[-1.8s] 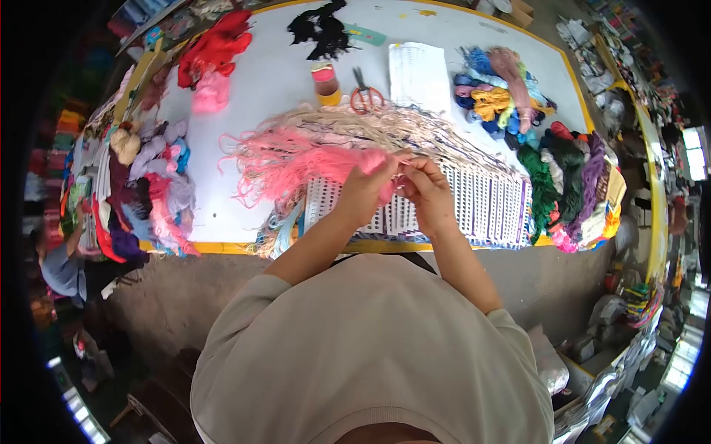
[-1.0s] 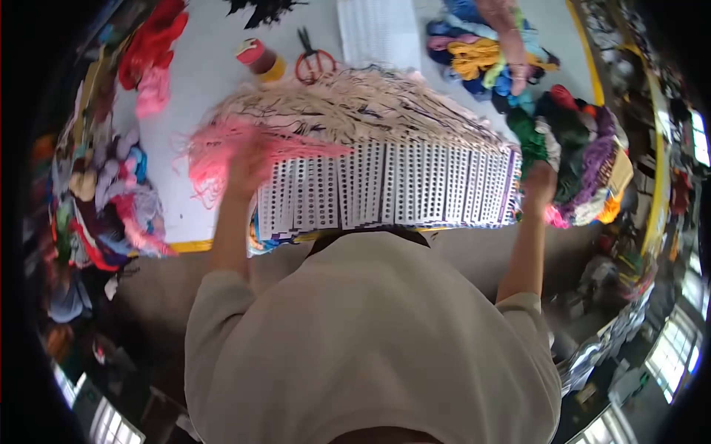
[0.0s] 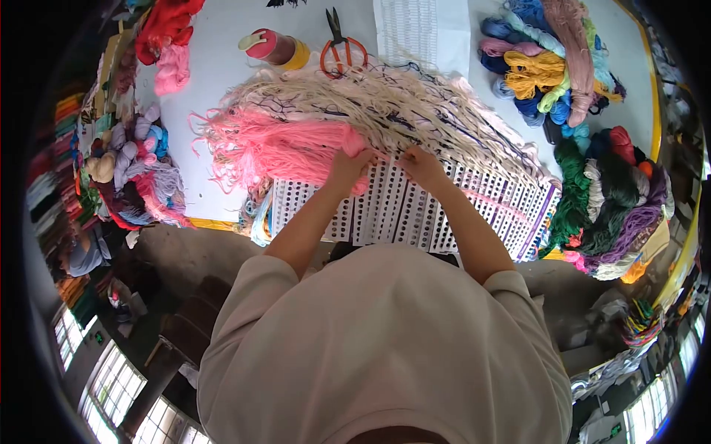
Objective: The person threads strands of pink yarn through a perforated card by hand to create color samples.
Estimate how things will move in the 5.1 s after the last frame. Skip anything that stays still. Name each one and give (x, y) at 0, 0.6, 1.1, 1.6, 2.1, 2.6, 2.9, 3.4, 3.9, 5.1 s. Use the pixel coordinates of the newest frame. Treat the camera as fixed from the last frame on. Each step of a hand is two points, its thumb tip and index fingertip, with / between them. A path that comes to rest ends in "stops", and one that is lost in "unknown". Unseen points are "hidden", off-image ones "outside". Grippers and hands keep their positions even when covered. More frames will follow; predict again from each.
pink yarn bundle: (317, 150) (328, 156) (252, 146) (277, 222) (279, 249) (278, 260) (279, 252) (281, 238) (278, 254) (316, 157)
pink yarn strand: (483, 199) (480, 194) (349, 160) hidden hidden hidden hidden hidden hidden hidden
left hand: (371, 156)/(372, 160) (395, 174)/(395, 176) (214, 137)/(224, 136) (305, 211)/(352, 187) (335, 261)/(364, 232) (335, 269)/(361, 246) (339, 258)/(355, 246) (347, 250)/(362, 233) (337, 261)/(361, 234) (390, 162)/(391, 166)
right hand: (399, 161)/(404, 163) (398, 164)/(400, 162) (395, 175)/(403, 169) (348, 227)/(347, 218) (343, 264)/(343, 261) (360, 267)/(358, 265) (362, 261)/(358, 260) (360, 246)/(356, 245) (372, 239)/(365, 236) (438, 173)/(438, 171)

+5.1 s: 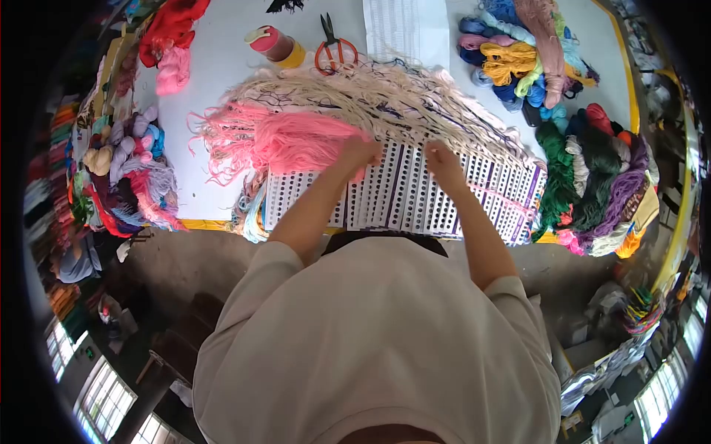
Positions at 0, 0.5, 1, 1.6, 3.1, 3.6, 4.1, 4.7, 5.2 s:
pink yarn bundle: (311, 142) (328, 140) (336, 142) (269, 133) (297, 149) (278, 151) (255, 204) (269, 223) (294, 198)
pink yarn strand: (494, 195) (483, 182) (480, 173) (351, 138) hidden hidden hidden hidden hidden
left hand: (382, 145)/(382, 150) (393, 148)/(393, 154) (399, 156)/(404, 157) (259, 134)/(267, 130) (352, 170)/(354, 176) (318, 149)/(338, 137) (286, 193)/(323, 187) (306, 215)/(360, 198) (347, 190)/(377, 181)
right hand: (428, 153)/(427, 151) (402, 145)/(404, 148) (402, 143)/(403, 142) (403, 127)/(405, 127) (395, 89)/(390, 79) (347, 163)/(347, 160) (333, 208)/(325, 206) (341, 220)/(336, 215) (379, 200)/(373, 198)

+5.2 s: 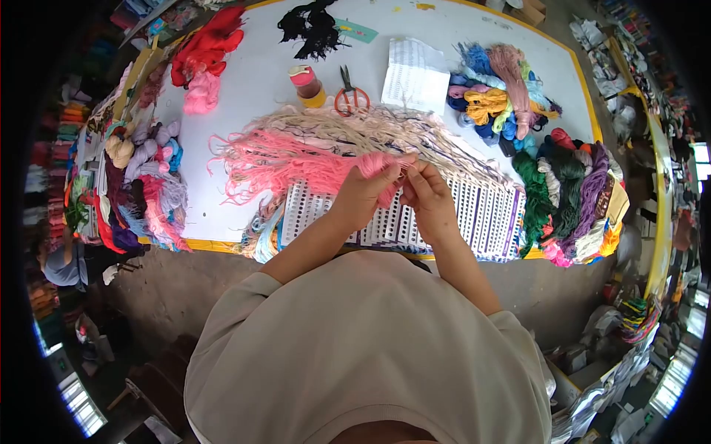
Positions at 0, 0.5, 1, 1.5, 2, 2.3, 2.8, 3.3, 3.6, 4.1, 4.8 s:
pink yarn bundle: (347, 172) (352, 164) (327, 159) (361, 160) (355, 159) (371, 151) (363, 162) (336, 155) (369, 157) (357, 179) (366, 196)
pink yarn strand: hidden (423, 175) (456, 186) (480, 195) (479, 198) (475, 191) (470, 200) (391, 167) hidden hidden hidden
left hand: (392, 163)/(408, 164) (344, 140)/(350, 146) (376, 162)/(378, 166) (415, 173)/(411, 178) (400, 170)/(399, 174) (417, 166)/(422, 167) (410, 178)/(405, 183) (310, 119)/(313, 121) (394, 153)/(400, 152) (395, 173)/(414, 175) (411, 192)/(419, 193)
right hand: (412, 172)/(407, 172) (461, 178)/(458, 176) (476, 180)/(473, 179) (420, 172)/(421, 173) (418, 173)/(419, 176) (415, 177)/(416, 177) (413, 184)/(415, 178) (409, 185)/(416, 180) (403, 173)/(405, 169) (404, 191)/(402, 186) (426, 202)/(422, 203)

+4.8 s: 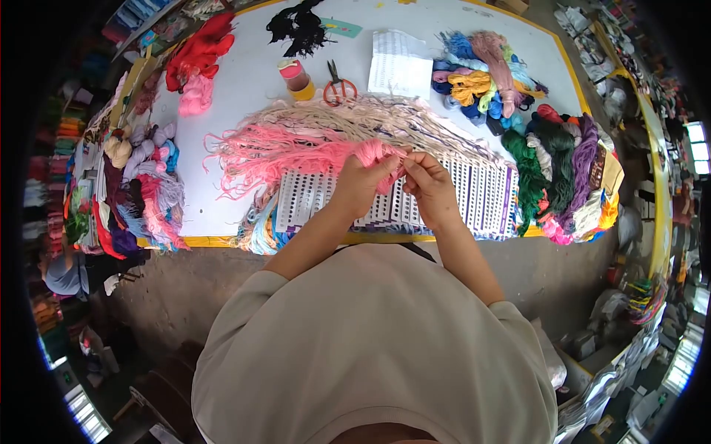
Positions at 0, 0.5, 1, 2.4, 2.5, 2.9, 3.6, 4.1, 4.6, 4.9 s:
pink yarn bundle: (350, 158) (348, 164) (287, 167) (352, 147) (347, 136) (331, 111) (359, 137) (364, 137) (289, 156) (337, 140)
pink yarn strand: hidden hidden (514, 197) (461, 171) (397, 148) (382, 149) hidden hidden hidden hidden
pink yarn strand: hidden hidden hidden hidden hidden hidden hidden hidden (530, 207) (518, 189)
left hand: (393, 151)/(402, 152) (383, 149)/(394, 157) (218, 150)/(217, 149) (388, 150)/(385, 156) (349, 124)/(349, 129) (351, 106)/(357, 112) (390, 119)/(403, 124) (405, 126)/(415, 130) (213, 143)/(215, 144) (382, 145)/(384, 149)
right hand: (410, 161)/(406, 163) (417, 169)/(412, 172) (580, 197)/(579, 198) (412, 163)/(414, 160) (411, 163)/(415, 160) (406, 156)/(411, 153) (417, 131)/(414, 132) (427, 134)/(423, 135) (581, 215)/(579, 212) (474, 164)/(473, 163)

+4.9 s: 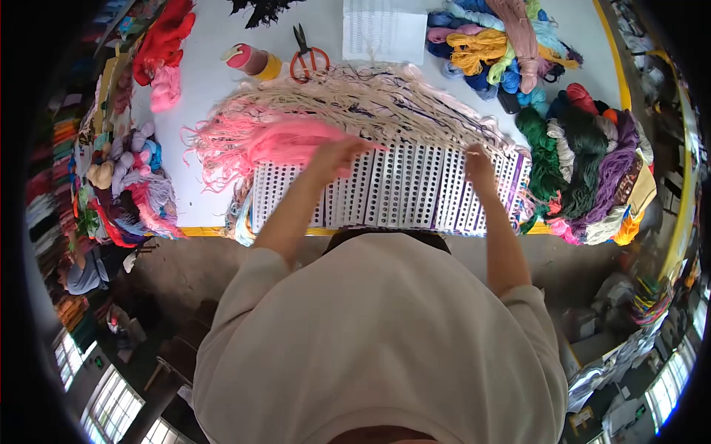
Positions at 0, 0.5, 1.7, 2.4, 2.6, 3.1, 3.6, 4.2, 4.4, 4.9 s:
pink yarn bundle: (294, 143) (332, 137) (304, 128) (295, 189) (292, 197) (304, 158) (304, 142) (342, 134) (335, 128) (335, 128)
pink yarn strand: (522, 198) (491, 180) (372, 142) hidden hidden hidden hidden hidden hidden hidden
pink yarn strand: hidden hidden hidden hidden hidden (423, 178) (538, 200) (485, 163) (476, 163) (396, 145)
left hand: (349, 142)/(354, 145) (401, 151)/(397, 156) (322, 122)/(338, 116) (340, 192)/(357, 186) (335, 202)/(354, 190) (259, 147)/(267, 139) (348, 139)/(356, 139) (402, 152)/(401, 157) (395, 140)/(398, 143) (361, 133)/(362, 137)
right hand: (472, 158)/(471, 155) (409, 148)/(413, 147) (396, 148)/(400, 144) (365, 198)/(363, 197) (363, 207)/(362, 206) (511, 194)/(504, 195) (498, 164)/(496, 160) (416, 150)/(418, 150) (415, 150)/(418, 151) (410, 162)/(417, 151)

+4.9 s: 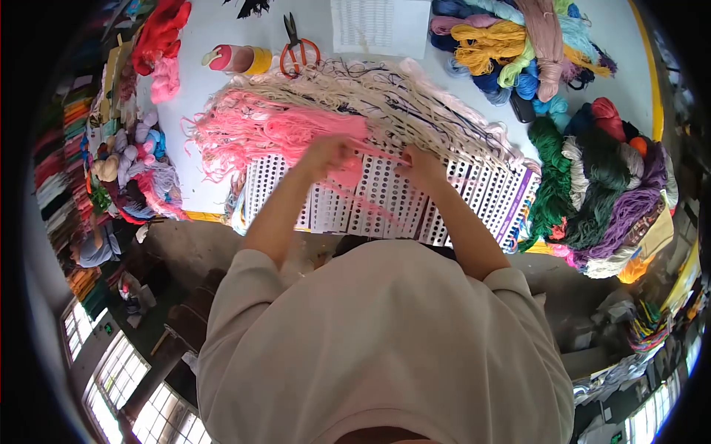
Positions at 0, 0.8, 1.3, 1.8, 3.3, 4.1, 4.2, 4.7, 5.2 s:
pink yarn bundle: (317, 135) (281, 189) (268, 221) (264, 135) (335, 140) (303, 192) (299, 201) (280, 237) (317, 190)
pink yarn strand: hidden hidden hidden (538, 228) (409, 159) hidden hidden hidden hidden
left hand: (344, 140)/(345, 145) (294, 173)/(335, 158) (300, 219)/(329, 207) (184, 150)/(184, 147) (387, 157)/(387, 157) (352, 184)/(381, 179) (342, 195)/(369, 189) (334, 249)/(350, 239) (291, 168)/(304, 166)
right hand: (398, 171)/(409, 158) (351, 187)/(354, 177) (337, 230)/(336, 226) (590, 260)/(590, 260) (414, 168)/(421, 160) (375, 201)/(373, 195) (371, 213)/(368, 208) (353, 251)/(349, 247) (492, 223)/(485, 225)

